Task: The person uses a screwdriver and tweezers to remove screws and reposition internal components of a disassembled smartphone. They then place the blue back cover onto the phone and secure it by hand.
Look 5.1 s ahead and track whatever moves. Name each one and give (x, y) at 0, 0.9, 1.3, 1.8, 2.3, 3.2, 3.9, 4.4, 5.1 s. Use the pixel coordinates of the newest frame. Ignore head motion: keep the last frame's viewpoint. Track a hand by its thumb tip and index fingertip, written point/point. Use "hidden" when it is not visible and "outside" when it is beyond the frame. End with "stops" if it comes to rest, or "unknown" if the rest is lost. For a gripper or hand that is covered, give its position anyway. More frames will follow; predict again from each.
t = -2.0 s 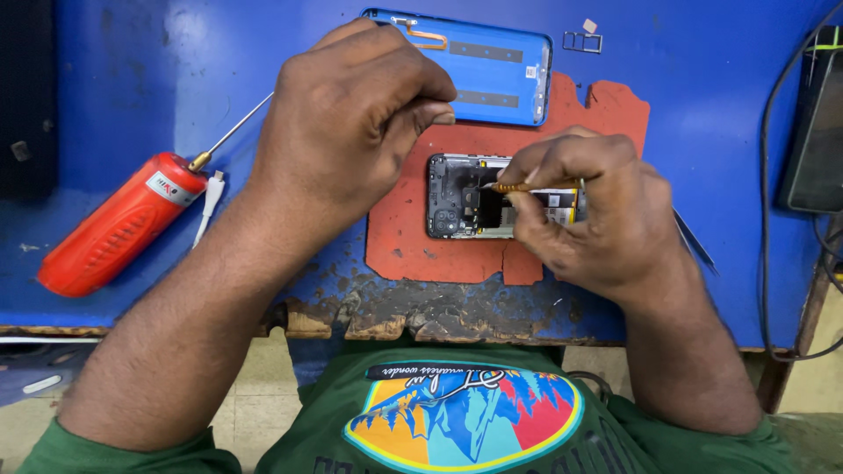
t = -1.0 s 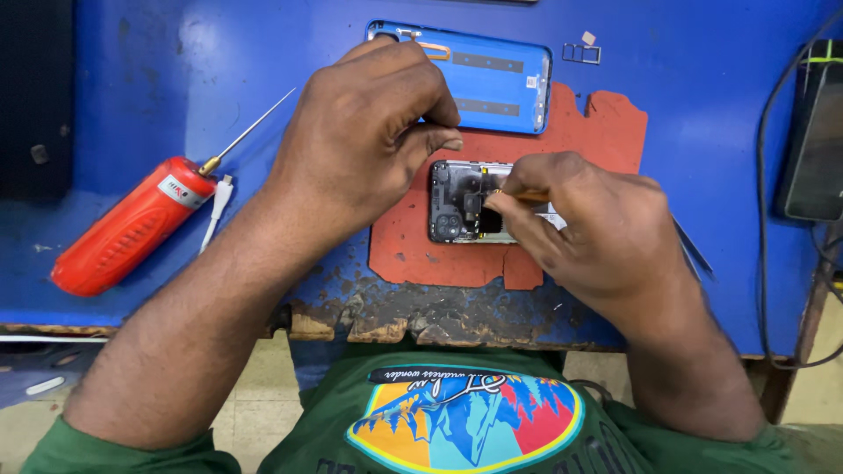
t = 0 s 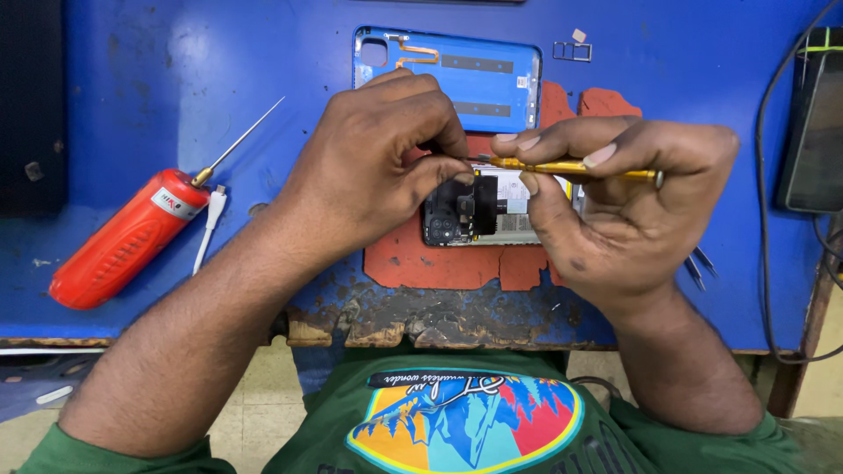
gold precision screwdriver: (569, 169) (575, 162) (568, 164) (509, 160) (493, 145) (471, 141) (580, 90) (554, 111) (561, 129)
left hand: (469, 175)/(443, 151) (460, 181)/(457, 146) (460, 167)/(457, 154) (413, 62)/(411, 51) (401, 60)/(403, 50) (404, 78)/(411, 60) (448, 107)/(423, 94) (443, 112)/(421, 103) (436, 124)/(441, 114)
right hand: (533, 169)/(617, 145) (544, 164)/(623, 142) (537, 166)/(609, 139) (480, 158)/(511, 134) (460, 161)/(477, 134) (458, 158)/(451, 126) (546, 95)/(622, 66) (516, 118)/(598, 75) (531, 129)/(608, 106)

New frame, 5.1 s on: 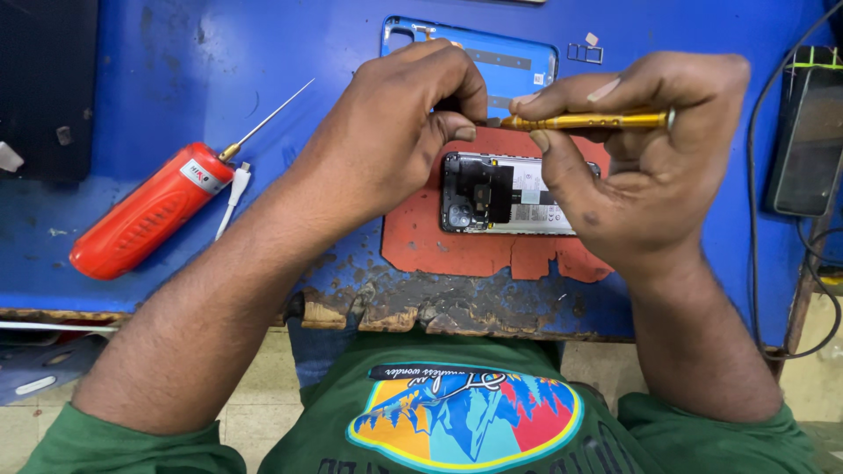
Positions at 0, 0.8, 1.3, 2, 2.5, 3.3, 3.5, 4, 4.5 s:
gold precision screwdriver: (580, 121) (523, 179) (493, 188) (493, 190) (667, 110) (662, 150) stops
blue phone back cover: (487, 68) (487, 68) (487, 68) (468, 72) (482, 82) (556, 144) (565, 155) (562, 117) (507, 146)
left hand: (455, 116)/(463, 105) (425, 15)/(411, 50) (426, 23)/(416, 54) (410, 56)/(397, 9) (407, 107)/(434, 10) (450, 128)/(473, 119) (459, 142)/(495, 124) (478, 138)/(519, 96) (482, 123)/(487, 94)
right hand: (548, 122)/(627, 99) (506, 186)/(550, 158) (471, 201)/(505, 161) (453, 199)/(483, 162) (641, 119)/(666, 98) (653, 169)/(674, 190) (568, 189)/(576, 197) (516, 147)/(525, 136) (518, 132)/(528, 125)

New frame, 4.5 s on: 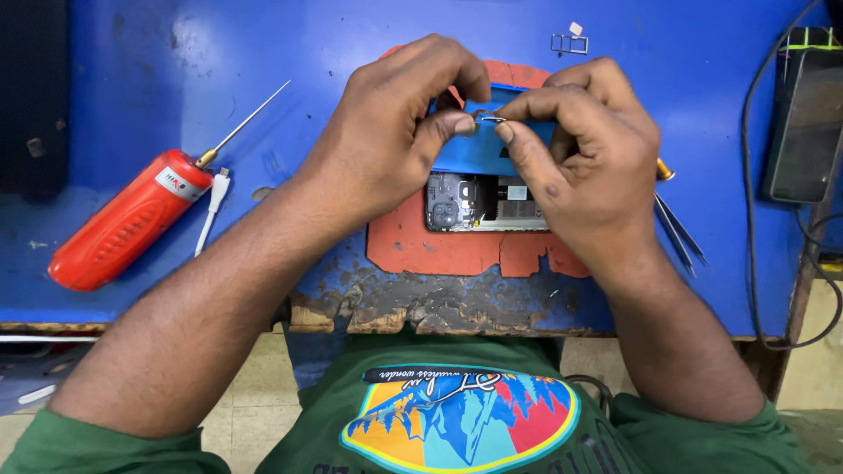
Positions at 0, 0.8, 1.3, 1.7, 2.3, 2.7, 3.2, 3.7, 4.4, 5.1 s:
blue phone back cover: (494, 142) (490, 173) (488, 178) (504, 181) (503, 168) (522, 144) (532, 173) (567, 167) (527, 173) (567, 205)
small metal bracket: (490, 118) (479, 118) (481, 119) (489, 124) (481, 107) (454, 102) (421, 96) stops
left hand: (467, 119)/(470, 89) (460, 112)/(451, 113) (465, 118)/(451, 113) (481, 125)/(468, 120) (473, 107)/(463, 98) (416, 79)/(403, 76) (394, 89)/(389, 89) (414, 38)/(389, 50) (509, 214)/(512, 199) (501, 259)/(500, 256)
right hand: (505, 127)/(514, 120) (484, 136)/(504, 126) (480, 142)/(496, 127) (487, 143)/(500, 134) (497, 141)/(507, 128) (536, 171)/(544, 93) (551, 192)/(552, 136) (601, 192)/(607, 165) (558, 227)/(554, 174) (547, 248)/(561, 157)

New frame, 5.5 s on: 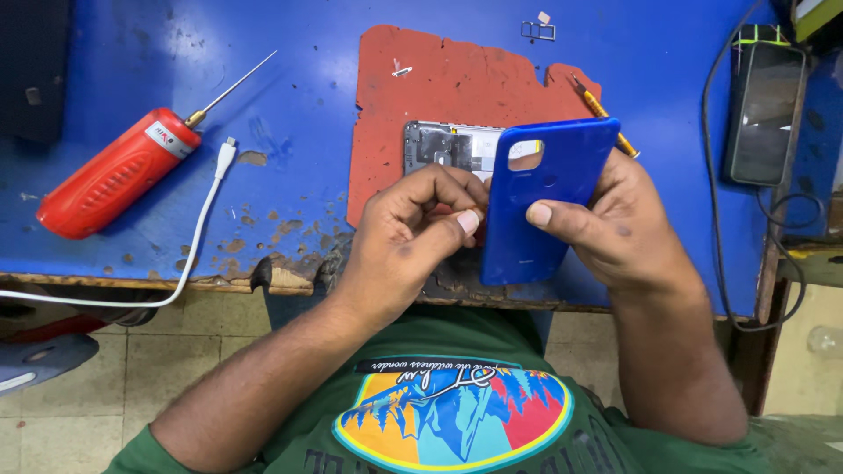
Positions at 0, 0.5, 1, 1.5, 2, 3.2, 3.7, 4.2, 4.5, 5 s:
blue phone back cover: (543, 192) (524, 182) (512, 187) (500, 177) (497, 177) (488, 179) stops
left hand: (469, 219)/(470, 221) (453, 215)/(459, 211) (410, 246)/(422, 213) (425, 265)/(438, 216) (419, 263)/(437, 212) (412, 264)/(432, 215) (413, 265)/(434, 213) (420, 264)/(440, 214) (419, 261)/(440, 209) (411, 263)/(434, 213)
right hand: (537, 213)/(532, 162) (519, 195)/(510, 155) (503, 202)/(488, 149) (485, 194)/(478, 155) (485, 194)/(479, 151) (481, 198)/(484, 158) (480, 196)/(474, 153) (479, 198)/(471, 155) (478, 196)/(467, 151) (473, 195)/(467, 149)

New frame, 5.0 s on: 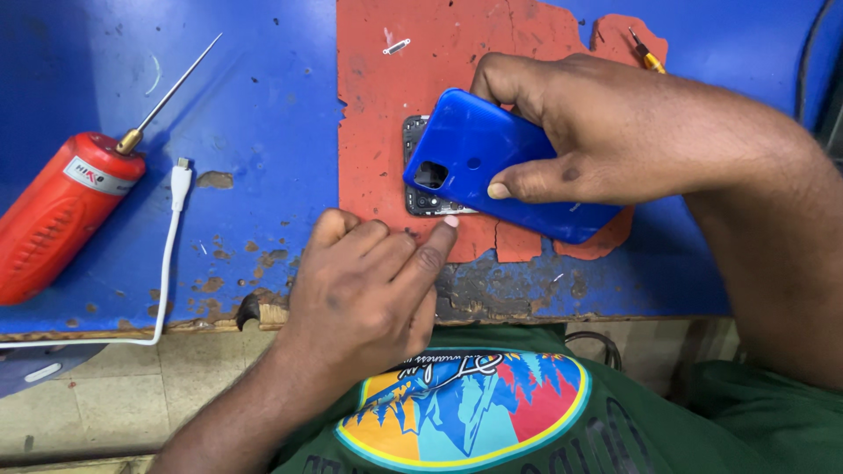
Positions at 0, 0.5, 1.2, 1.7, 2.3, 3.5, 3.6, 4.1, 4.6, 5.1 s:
blue phone back cover: (511, 163) (512, 164) (510, 162) (504, 140) stops
metal tweezers: hidden hidden hidden hidden (697, 182) (579, 250) (579, 254) (588, 249) (637, 248) (632, 248)
small metal bracket: (396, 46) (396, 46) (396, 46) (396, 46) (396, 46) (396, 46) (396, 46) (396, 46) (405, 40) (412, 34)
left hand: (421, 278)/(447, 221) (419, 279)/(445, 220) (435, 264)/(453, 204) (432, 264)/(452, 206) (426, 262)/(451, 211) (393, 250)/(422, 196) (392, 251)/(420, 197) (367, 114)/(374, 79) (374, 47)/(377, 53) (376, 28)/(386, 32)
right hand: (495, 196)/(487, 133) (498, 197)/(487, 133) (502, 195)/(487, 132) (492, 154)/(478, 46) (696, 216)/(727, 182) (495, 228)/(534, 219) (495, 228)/(531, 219) (506, 222)/(545, 220) (552, 219)/(598, 219) (548, 215)/(596, 210)

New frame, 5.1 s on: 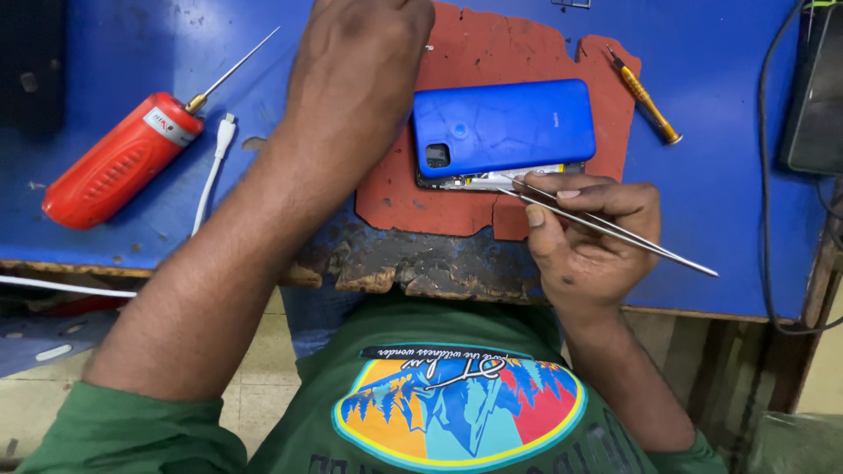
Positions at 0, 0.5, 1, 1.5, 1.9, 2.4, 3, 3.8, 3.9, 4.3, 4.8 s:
metal tweezers: (613, 230) (661, 234) (575, 268) (578, 274) (601, 220) (592, 187) (603, 239) (563, 247) (536, 228) (496, 235) (543, 253)
small metal bracket: (428, 47) (452, 120) (477, 195) (473, 215) (483, 216) (477, 223) (476, 230) (471, 210) (472, 194) (453, 189) hidden
left hand: (399, 42)/(407, 45) (415, 57)/(410, 48) (471, 200)/(481, 207) (459, 210)/(459, 218) (459, 219)/(463, 211) (453, 219)/(462, 227) (460, 228)/(459, 232) (434, 214)/(436, 211) (413, 203)/(418, 192) (419, 243)/(437, 203) (432, 246)/(451, 189)
right hand: (539, 201)/(580, 196) (577, 204)/(594, 193) (488, 206)/(494, 184) (483, 223)/(499, 201) (500, 217)/(503, 207) (504, 226)/(497, 218) (498, 230)/(501, 213) (490, 212)/(494, 197) (490, 197)/(493, 185) (472, 198)/(475, 180) (498, 200)/(508, 184)

